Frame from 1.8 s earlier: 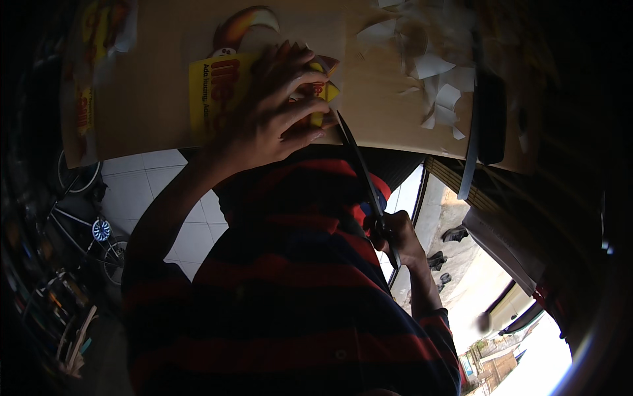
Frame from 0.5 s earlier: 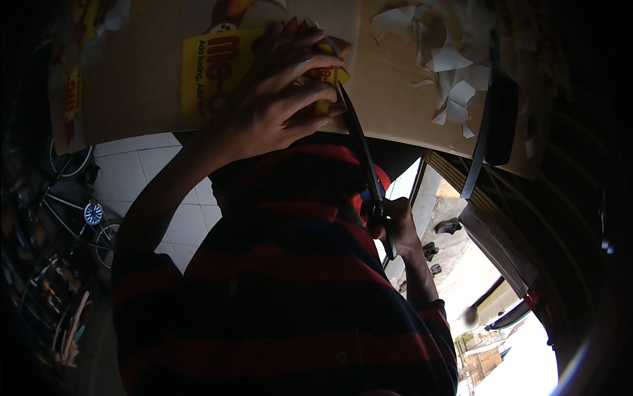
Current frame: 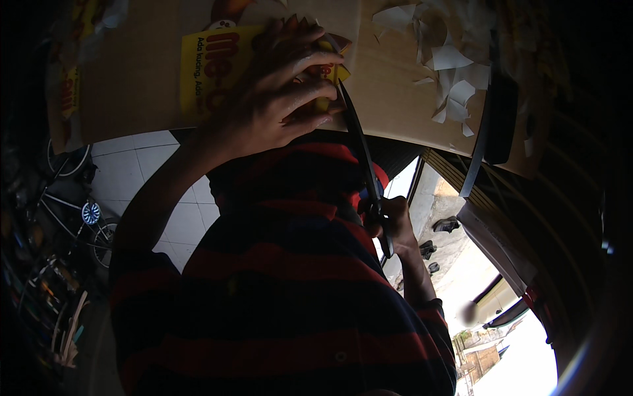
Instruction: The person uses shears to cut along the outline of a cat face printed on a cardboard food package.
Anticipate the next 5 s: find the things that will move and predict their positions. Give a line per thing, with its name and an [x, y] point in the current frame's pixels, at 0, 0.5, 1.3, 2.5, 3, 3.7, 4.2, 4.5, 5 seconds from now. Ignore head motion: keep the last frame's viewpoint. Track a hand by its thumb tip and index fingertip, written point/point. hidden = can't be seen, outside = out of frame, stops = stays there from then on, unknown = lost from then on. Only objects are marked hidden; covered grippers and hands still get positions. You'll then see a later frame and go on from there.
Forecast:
large black shears: [367, 168] [369, 168] [370, 166] [379, 167] stops
yellow Me-O cat print sheet: [260, 61] [257, 61] [251, 67] [240, 73] [244, 73] [249, 74] [250, 74] stops
left hand: [323, 115]/[326, 99] [318, 116]/[321, 104] [308, 120]/[314, 100] [314, 123]/[321, 109] [312, 120]/[326, 113] [316, 135]/[329, 119] [320, 136]/[327, 124] [321, 137]/[328, 128] [322, 132]/[333, 126]
right hand: [360, 234]/[362, 214] [364, 239]/[366, 218] [363, 236]/[369, 216] [373, 244]/[378, 212] [384, 242]/[382, 218] [378, 245]/[380, 222] [378, 240]/[377, 218] [383, 247]/[382, 219] [373, 243]/[379, 216]

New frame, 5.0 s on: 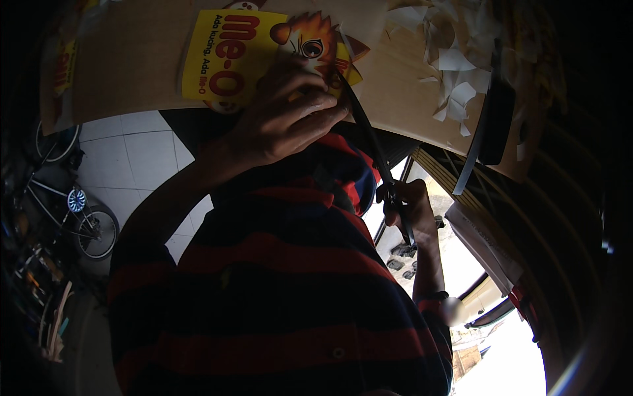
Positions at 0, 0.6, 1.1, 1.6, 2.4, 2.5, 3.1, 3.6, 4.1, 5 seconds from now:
large black shears: [380, 158] [369, 146] [367, 138] [365, 137] [382, 136] [385, 132] [414, 135] [395, 155] [393, 167] [361, 154]
yellow Me-O cat print sheet: [271, 56] [285, 64] [308, 59] [308, 61] [303, 66] [304, 66] [297, 65] [293, 53] [283, 28] [273, 33]
left hand: [330, 117]/[344, 111] [351, 98]/[362, 87] [339, 80]/[364, 65] [350, 91]/[368, 67] [349, 97]/[368, 78] [349, 96]/[367, 77] [327, 100]/[352, 84] [322, 85]/[366, 42] [335, 80]/[360, 31] [335, 91]/[345, 43]
right hand: [373, 227]/[377, 202] [361, 212]/[348, 189] [350, 195]/[344, 180] [345, 187]/[338, 181] [348, 181]/[360, 177] [356, 177]/[363, 173] [396, 176]/[384, 173] [383, 208]/[370, 196] [381, 221]/[370, 204] [355, 215]/[346, 196]

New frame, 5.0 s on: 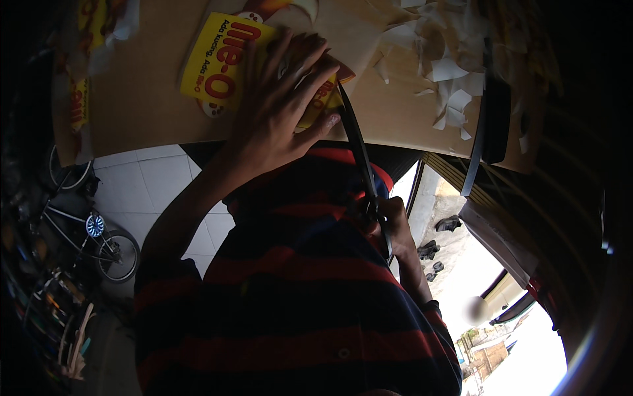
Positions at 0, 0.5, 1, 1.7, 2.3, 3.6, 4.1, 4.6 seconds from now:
large black shears: [366, 170] [366, 170] [365, 166] [367, 161] [369, 156] [375, 155] [375, 153] [381, 154]
yellow Me-O cat print sheet: [267, 64] [265, 65] [263, 66] [262, 66] hidden [298, 110] stops
right hand: [363, 230]/[356, 210] [362, 228]/[354, 209] [364, 228]/[357, 210] [363, 229]/[363, 205] [366, 221]/[368, 201] [367, 213]/[350, 203] [357, 209]/[354, 196] [365, 210]/[362, 195]

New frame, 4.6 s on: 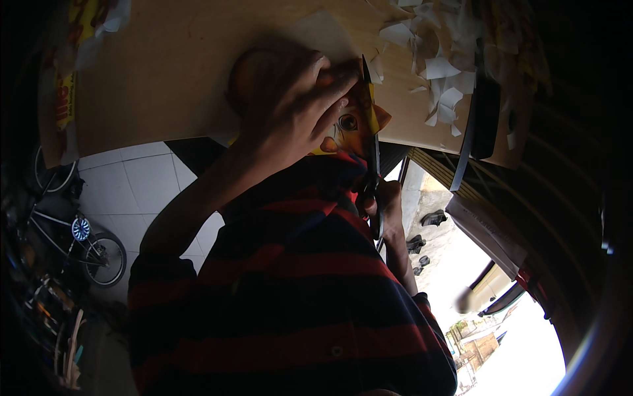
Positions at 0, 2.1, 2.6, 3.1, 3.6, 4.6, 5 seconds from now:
large black shears: [375, 150] [413, 143] [385, 158] [370, 152] [380, 162] [388, 145] [390, 141]
yellow Me-O cat print sheet: [299, 107] [288, 89] [286, 73] [293, 49] [304, 30] [303, 33] [299, 30]
left hand: [341, 107]/[352, 80] [324, 104]/[344, 73] [330, 109]/[351, 66] [350, 50]/[368, 31] [360, 66]/[396, 30] [363, 71]/[400, 37] [371, 56]/[398, 27]
right hand: [361, 206]/[356, 191] [407, 188]/[384, 176] [381, 211]/[366, 199] [363, 205]/[353, 188] [368, 211]/[364, 199] [381, 200]/[373, 189] [389, 195]/[377, 184]

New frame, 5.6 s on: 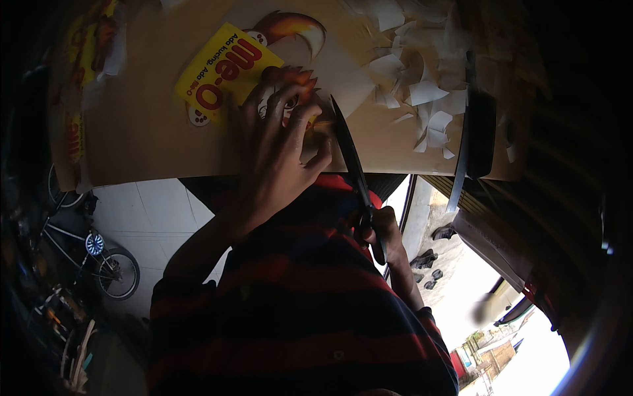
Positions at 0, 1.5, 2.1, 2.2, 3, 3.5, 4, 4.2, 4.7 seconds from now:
large black shears: [360, 182] [359, 180] [360, 180] [361, 179] [366, 179] [356, 177] [352, 170] stops
yellow Me-O cat print sheet: [262, 79] [253, 87] [254, 86] [256, 85] [261, 83] [262, 83] [263, 94] [266, 97] [282, 105]
left hand: [321, 139]/[316, 110] [312, 137]/[315, 133] [312, 141]/[317, 133] [312, 143]/[319, 133] [312, 147]/[323, 140] [316, 145]/[327, 137] [328, 146]/[333, 135] [332, 141]/[333, 125] [318, 147]/[313, 94]
right hand: [364, 237]/[356, 230] [364, 246]/[358, 226] [363, 246]/[358, 226] [362, 246]/[360, 226] [369, 245]/[370, 221] [362, 239]/[357, 219] [360, 235]/[354, 217] [358, 234]/[350, 216] [356, 228]/[336, 214]

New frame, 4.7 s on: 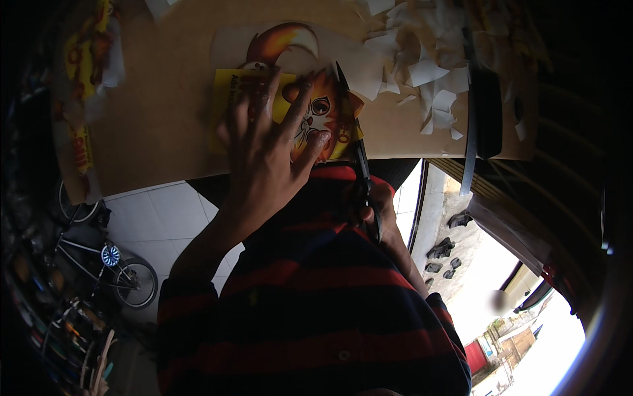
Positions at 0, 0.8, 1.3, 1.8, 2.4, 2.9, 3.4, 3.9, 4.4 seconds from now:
large black shears: [361, 155] [365, 155] [353, 154] [353, 157] [368, 150] [383, 151] [391, 152] stops
yellow Me-O cat print sheet: [282, 99] [280, 101] [283, 106] [299, 115] [301, 116] [264, 105] [259, 97] [267, 94] [266, 96]
left hand: [322, 137]/[311, 85] [327, 164]/[317, 100] [322, 158]/[325, 121] [349, 180]/[343, 124] [318, 137]/[324, 108] [275, 112]/[293, 101] [310, 110]/[327, 60] [324, 120]/[343, 67] [320, 121]/[339, 70]
right hand: [368, 217]/[348, 206] [374, 214]/[357, 211] [347, 213]/[337, 206] [335, 207]/[332, 195] [362, 197]/[360, 201] [393, 204]/[391, 201] [404, 205]/[402, 198] [406, 204]/[403, 197] [414, 203]/[400, 200]

